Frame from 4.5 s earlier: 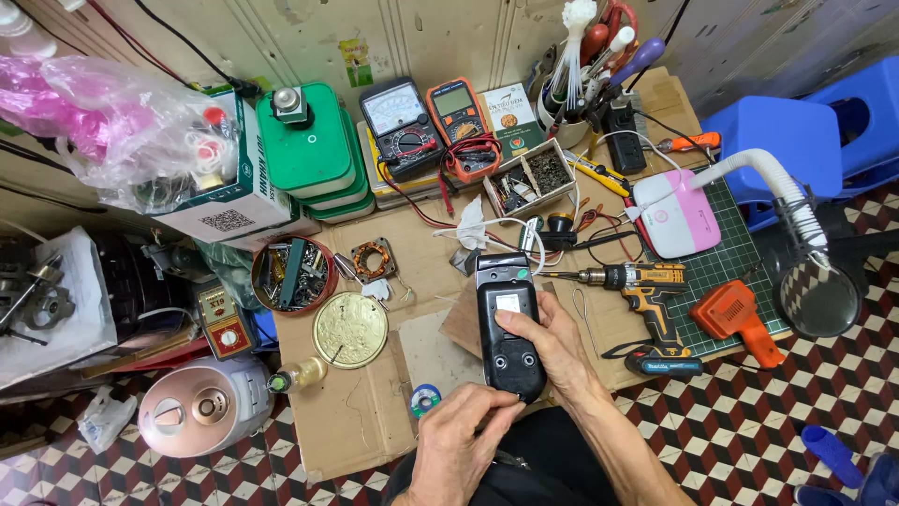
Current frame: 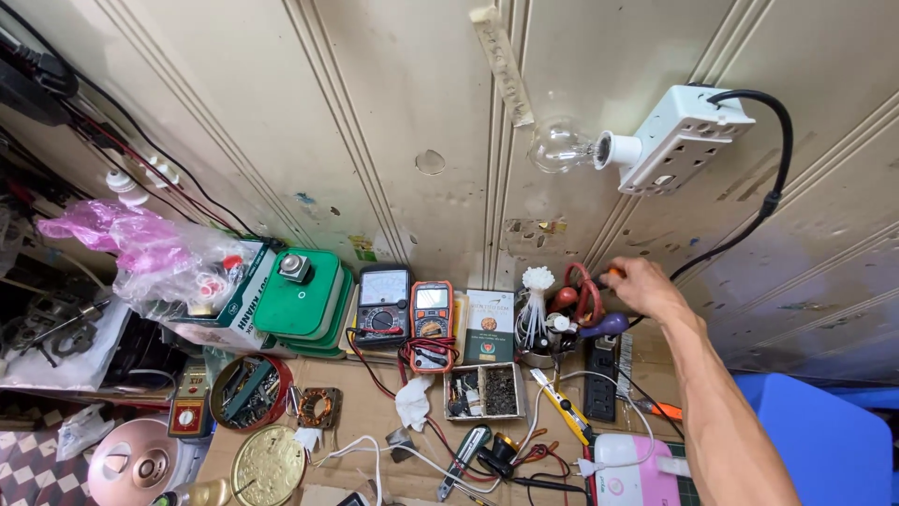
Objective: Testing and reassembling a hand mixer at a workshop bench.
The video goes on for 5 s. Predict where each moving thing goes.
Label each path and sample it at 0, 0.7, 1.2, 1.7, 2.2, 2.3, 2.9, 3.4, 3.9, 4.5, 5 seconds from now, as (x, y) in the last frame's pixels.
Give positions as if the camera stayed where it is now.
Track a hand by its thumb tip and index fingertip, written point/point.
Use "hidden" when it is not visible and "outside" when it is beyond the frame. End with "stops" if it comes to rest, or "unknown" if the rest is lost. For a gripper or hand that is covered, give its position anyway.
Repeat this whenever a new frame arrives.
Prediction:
screwdriver with dark blue and orange handle: (612, 277) (668, 407) outside outside outside outside outside outside outside outside outside
right hand: (603, 277)/(608, 268) (773, 433)/(750, 415) outside outside outside outside outside outside outside outside outside

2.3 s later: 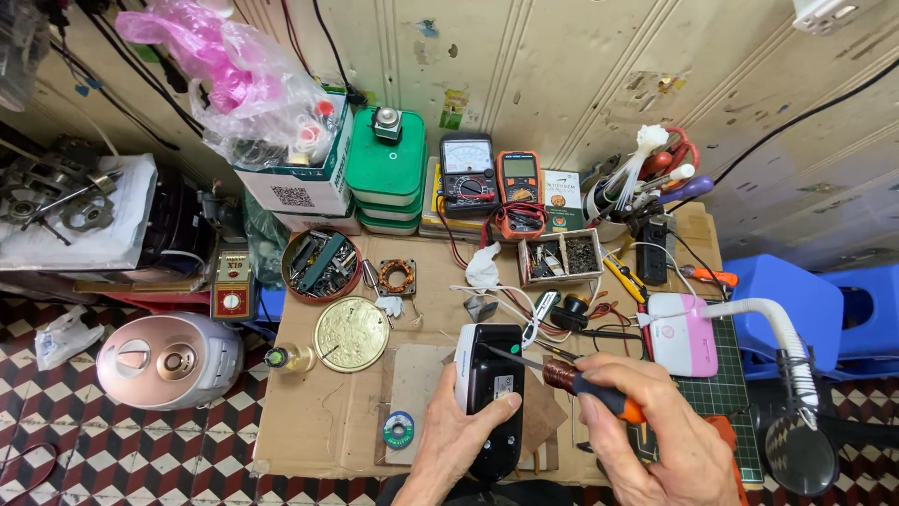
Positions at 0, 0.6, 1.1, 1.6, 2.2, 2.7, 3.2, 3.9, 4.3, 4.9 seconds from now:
black and white hand mixer: (490, 401) (487, 398) (483, 397) (482, 396) (476, 394) (475, 392) (477, 391) (469, 385) stops
screwdriver with dark blue and orange handle: (573, 379) (575, 379) (570, 368) (576, 367) (574, 366) (573, 367) (569, 367) (563, 362) stops
left hand: (514, 400)/(483, 373) (512, 395)/(481, 374) (508, 395)/(476, 371) (506, 396)/(472, 373) (501, 395)/(459, 366) (501, 394)/(460, 361) (502, 391)/(462, 360) (494, 389)/(452, 349) stops
right hand: (593, 398)/(607, 370) (575, 408)/(593, 362) (581, 372)/(603, 347) (582, 382)/(598, 351) (587, 386)/(606, 349) (584, 384)/(597, 365) (584, 364)/(604, 356) (574, 373)/(592, 357) (568, 374)/(583, 349) (588, 358)/(602, 354)

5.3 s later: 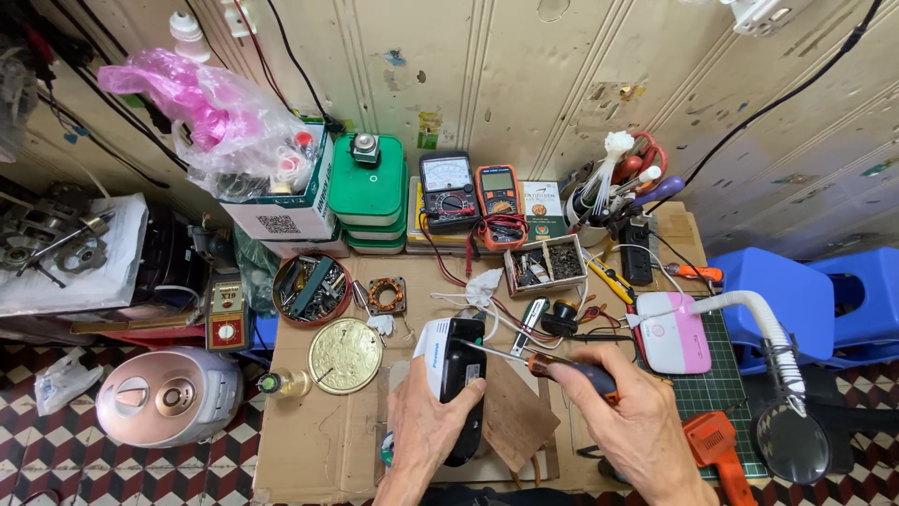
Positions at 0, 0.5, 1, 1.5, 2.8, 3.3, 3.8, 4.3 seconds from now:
black and white hand mixer: (455, 388) (451, 387) (449, 383) (444, 376) (428, 365) (425, 357) (420, 352) (415, 337)
screwdriver with dark blue and orange handle: (545, 365) (541, 354) (531, 347) (529, 346) (542, 359) (530, 371) (566, 379) (555, 425)
left hand: (479, 388)/(436, 351) (476, 386)/(434, 354) (474, 380)/(428, 345) (468, 374)/(426, 345) (463, 372)/(415, 333) (457, 370)/(413, 326) (434, 339)/(414, 340) (422, 326)/(417, 321)
right hand: (565, 370)/(576, 366) (556, 369)/(571, 334) (539, 363)/(553, 335) (540, 364)/(550, 340) (559, 361)/(568, 355) (541, 392)/(546, 362) (570, 397)/(574, 380) (571, 439)/(586, 418)

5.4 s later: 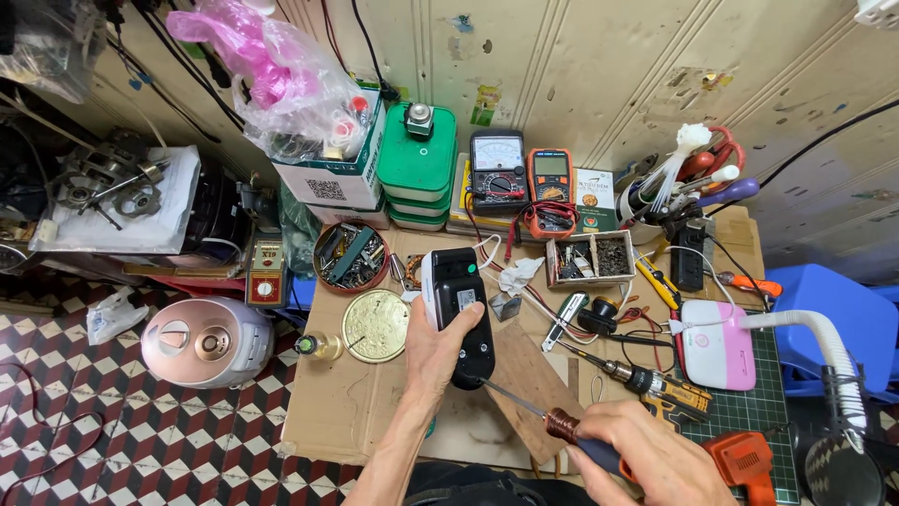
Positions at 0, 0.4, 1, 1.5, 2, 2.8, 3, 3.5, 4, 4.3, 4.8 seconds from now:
screwdriver with dark blue and orange handle: (565, 424) (558, 411) (537, 391) (549, 389) (553, 388) (541, 388) (543, 390) (545, 393) (547, 398) (540, 399) (550, 414)
left hand: (477, 309)/(454, 299) (472, 309)/(454, 296) (467, 303)/(450, 294) (472, 305)/(453, 293) (473, 302)/(450, 289) (464, 296)/(446, 286) (465, 297)/(443, 286) (467, 303)/(444, 292) (471, 307)/(443, 294) (475, 313)/(433, 297) (493, 318)/(434, 275)
right hand: (580, 454)/(592, 429) (574, 442)/(580, 406) (538, 418)/(550, 379) (553, 392)/(575, 349) (559, 392)/(574, 368) (557, 387)/(577, 370) (552, 411)/(560, 381) (553, 391)/(574, 373) (556, 410)/(574, 376) (557, 395)/(574, 388) (579, 405)/(580, 412)

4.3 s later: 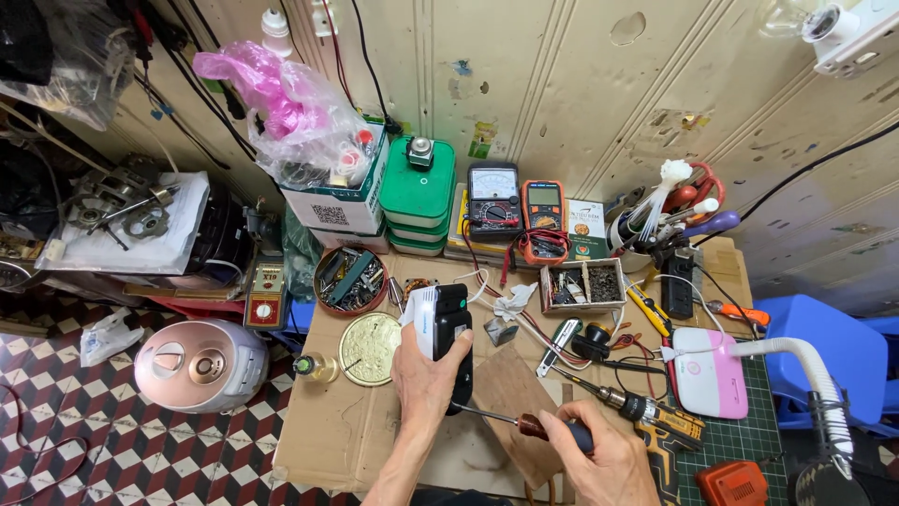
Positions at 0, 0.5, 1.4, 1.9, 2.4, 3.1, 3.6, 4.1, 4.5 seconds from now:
screwdriver with dark blue and orange handle: (532, 424) (544, 441) (547, 446) (538, 444) (539, 434) (546, 424) (533, 425) (528, 422) (530, 417)
left hand: (469, 338)/(427, 323) (486, 343)/(429, 302) (492, 349)/(438, 310) (482, 346)/(434, 313) (481, 337)/(437, 318) (471, 326)/(445, 320) (466, 327)/(440, 321) stops
right hand: (549, 420)/(565, 414) (572, 432)/(574, 439) (571, 436)/(570, 447) (566, 441)/(563, 448) (566, 442)/(573, 424) (554, 433)/(572, 420) (549, 429)/(566, 428) (545, 423)/(562, 415) (544, 427)/(555, 413)

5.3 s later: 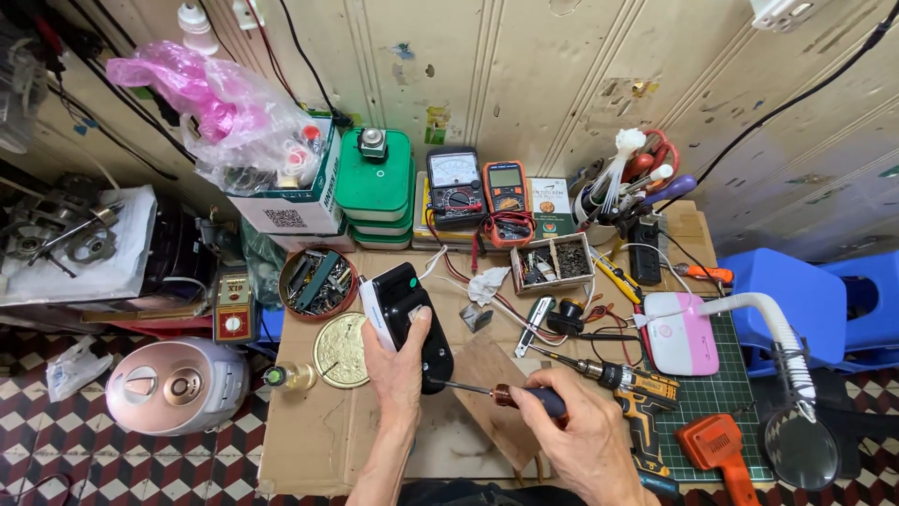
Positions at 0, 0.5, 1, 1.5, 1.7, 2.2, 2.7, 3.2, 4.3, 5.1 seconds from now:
black and white hand mixer: (407, 327) (404, 328) (405, 328) (402, 327) (404, 329) (407, 332) (441, 360) (444, 359) (447, 336) (445, 346)
screwdriver with dark blue and orange handle: (507, 395) (503, 397) (504, 398) (501, 400) (502, 401) (507, 406) (556, 365) (548, 357) (563, 386) (557, 391)
left hand: (424, 313)/(401, 314) (419, 312)/(399, 312) (423, 313)/(400, 311) (422, 313)/(398, 311) (423, 315)/(399, 313) (430, 318)/(402, 311) (458, 343)/(436, 328) (474, 354)/(433, 319) (487, 354)/(454, 309) (486, 369)/(454, 316)
right hand: (515, 398)/(529, 383) (512, 404)/(523, 387) (512, 401)/(528, 384) (514, 418)/(530, 395) (513, 412)/(530, 392) (513, 409)/(535, 403) (574, 383)/(591, 365) (562, 371)/(580, 358) (580, 391)/(575, 388) (558, 408)/(574, 391)

